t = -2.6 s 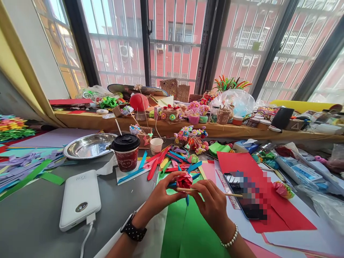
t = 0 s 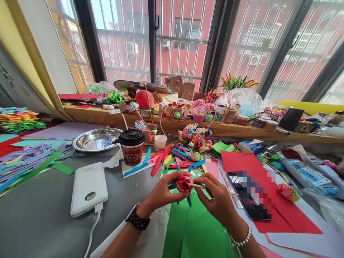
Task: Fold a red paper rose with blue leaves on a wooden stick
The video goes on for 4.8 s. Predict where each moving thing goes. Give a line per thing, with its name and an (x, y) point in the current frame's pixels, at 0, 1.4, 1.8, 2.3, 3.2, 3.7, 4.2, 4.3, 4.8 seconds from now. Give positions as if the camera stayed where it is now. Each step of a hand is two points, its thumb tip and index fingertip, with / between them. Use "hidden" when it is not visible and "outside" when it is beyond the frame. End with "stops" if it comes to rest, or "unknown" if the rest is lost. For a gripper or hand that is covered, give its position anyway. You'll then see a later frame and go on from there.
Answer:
red paper rose with blue leaves: (184, 184) (190, 186) (189, 184) (188, 184) (189, 187) (185, 175) (186, 179) (185, 180) (181, 174)
thin wooden stick: (210, 188) (215, 186) (214, 188) (214, 191) (214, 188) (215, 184) (216, 188) stops
left hand: (190, 196)/(190, 176) (191, 200)/(189, 179) (190, 196)/(190, 175) (190, 197)/(190, 176) (188, 200)/(191, 178) (187, 184)/(186, 170) (186, 190)/(184, 173) (185, 191)/(184, 175) (181, 183)/(182, 166)
right hand: (199, 187)/(193, 184) (189, 200)/(192, 180) (191, 193)/(193, 181) (193, 191)/(193, 183) (191, 196)/(192, 184) (192, 190)/(198, 170) (200, 184)/(194, 185) (199, 184)/(194, 185) (195, 189)/(197, 182)

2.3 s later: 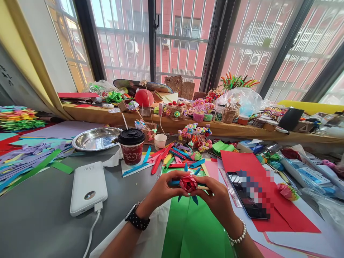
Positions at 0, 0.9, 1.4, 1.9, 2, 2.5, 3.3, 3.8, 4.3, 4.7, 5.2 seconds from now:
red paper rose with blue leaves: (188, 183) (188, 186) (185, 175) (185, 178) (185, 179) (181, 173) (191, 170) (186, 167) (187, 167) (194, 168) (194, 182)
thin wooden stick: (214, 190) (214, 188) (215, 184) (215, 188) (215, 188) (218, 187) (223, 188) (216, 189) (217, 190) (216, 192) (214, 194)
left hand: (190, 196)/(190, 176) (188, 199)/(190, 178) (187, 183)/(186, 169) (186, 189)/(184, 173) (185, 190)/(183, 174) (181, 183)/(182, 166) (177, 168)/(183, 166) (182, 174)/(183, 176) (182, 175)/(183, 179) (183, 176)/(185, 177) (192, 188)/(192, 183)
right hand: (193, 191)/(193, 182) (191, 195)/(192, 183) (192, 189)/(198, 170) (199, 183)/(194, 184) (199, 184)/(194, 184) (195, 188)/(197, 182) (203, 179)/(202, 181) (194, 187)/(195, 181) (201, 185)/(194, 177) (198, 186)/(194, 180) (196, 187)/(193, 183)

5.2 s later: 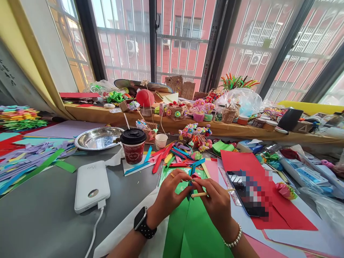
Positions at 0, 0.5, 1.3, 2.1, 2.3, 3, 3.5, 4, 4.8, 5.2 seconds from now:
red paper rose with blue leaves: (195, 181) (190, 183) (191, 186) (192, 200) (192, 204) (189, 205) (189, 208) (191, 201) (191, 194) (185, 195)
left hand: (192, 187)/(193, 181) (190, 185)/(192, 183) (190, 185)/(193, 183) (190, 188)/(190, 190) (190, 191)/(190, 193) (190, 194)/(190, 191) (190, 192)/(188, 189) (190, 186)/(189, 183) (194, 191)/(193, 182) (175, 164)/(185, 184)
right hand: (196, 185)/(194, 181) (198, 185)/(194, 180) (197, 185)/(192, 180) (194, 191)/(193, 189) (193, 194)/(194, 193) (193, 193)/(195, 192) (192, 191)/(194, 191) (195, 187)/(196, 188) (197, 183)/(192, 180) (197, 188)/(191, 187)

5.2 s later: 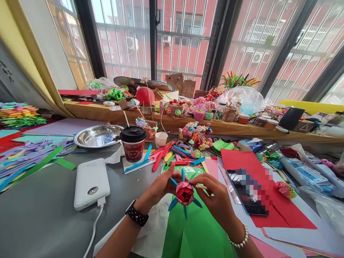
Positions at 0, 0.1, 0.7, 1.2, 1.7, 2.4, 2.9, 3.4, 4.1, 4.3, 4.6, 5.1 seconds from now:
red paper rose with blue leaves: (185, 193) (187, 194) (188, 199) (188, 197) (188, 199) (185, 198) (188, 195) (191, 184) (187, 180) (188, 179) (188, 179) (184, 179)
thin wooden stick: (212, 191) (213, 191) (213, 190) (212, 188) (213, 190) (211, 195) (211, 187) (216, 183) (213, 186) (215, 187) stops
left hand: (175, 162)/(185, 182) (175, 163)/(183, 184) (189, 185)/(186, 187) (189, 184)/(186, 185) (190, 185)/(186, 187) (188, 182)/(184, 185) (189, 179)/(187, 184) (194, 194)/(191, 167) (190, 182)/(186, 166) (190, 182)/(187, 164) (190, 180)/(185, 162) (184, 172)/(182, 164)
right hand: (197, 186)/(191, 185) (198, 186)/(191, 186) (195, 187)/(191, 186) (196, 186)/(192, 184) (197, 189)/(194, 193) (196, 194)/(191, 195) (197, 187)/(193, 187) (200, 179)/(200, 181) (200, 183)/(194, 178) (203, 181)/(195, 169) (201, 185)/(190, 169) (201, 185)/(190, 171)

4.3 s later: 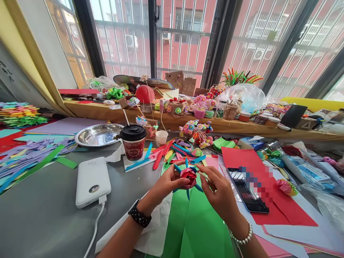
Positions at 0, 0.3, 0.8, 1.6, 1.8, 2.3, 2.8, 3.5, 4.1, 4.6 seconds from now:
red paper rose with blue leaves: (188, 178) (188, 178) (184, 177) (183, 172) (182, 171) (184, 175) (187, 176) (186, 179) (189, 176) (188, 177)
left hand: (190, 180)/(187, 163) (190, 179)/(185, 160) (184, 170)/(182, 162) (191, 178)/(186, 161) (189, 176)/(186, 163) (190, 183)/(188, 165) (192, 185)/(191, 169) (189, 191)/(190, 172) (188, 185)/(189, 166) (187, 183)/(189, 181)
right hand: (203, 179)/(195, 167) (201, 183)/(190, 167) (202, 183)/(190, 169) (197, 181)/(194, 182) (193, 186)/(192, 181) (195, 185)/(193, 182) (194, 185)/(194, 185) (191, 188)/(190, 186) (194, 180)/(191, 181) (193, 182)/(190, 183)

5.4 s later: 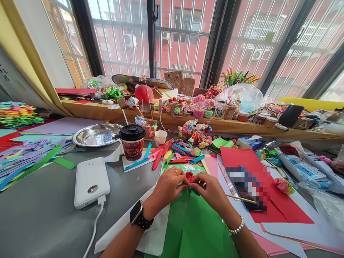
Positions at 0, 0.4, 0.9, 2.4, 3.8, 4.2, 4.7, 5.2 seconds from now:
thin wooden stick: (223, 194) (223, 194) (212, 187) (210, 182) (213, 187) (212, 183) stops
left hand: (188, 185)/(189, 185) (188, 184)/(190, 185) (174, 162)/(179, 163) (183, 169)/(182, 156) stops
right hand: (191, 183)/(191, 185) (190, 182)/(190, 186) (191, 182)/(190, 185) (191, 180)/(192, 182) (190, 183)/(201, 190) stops

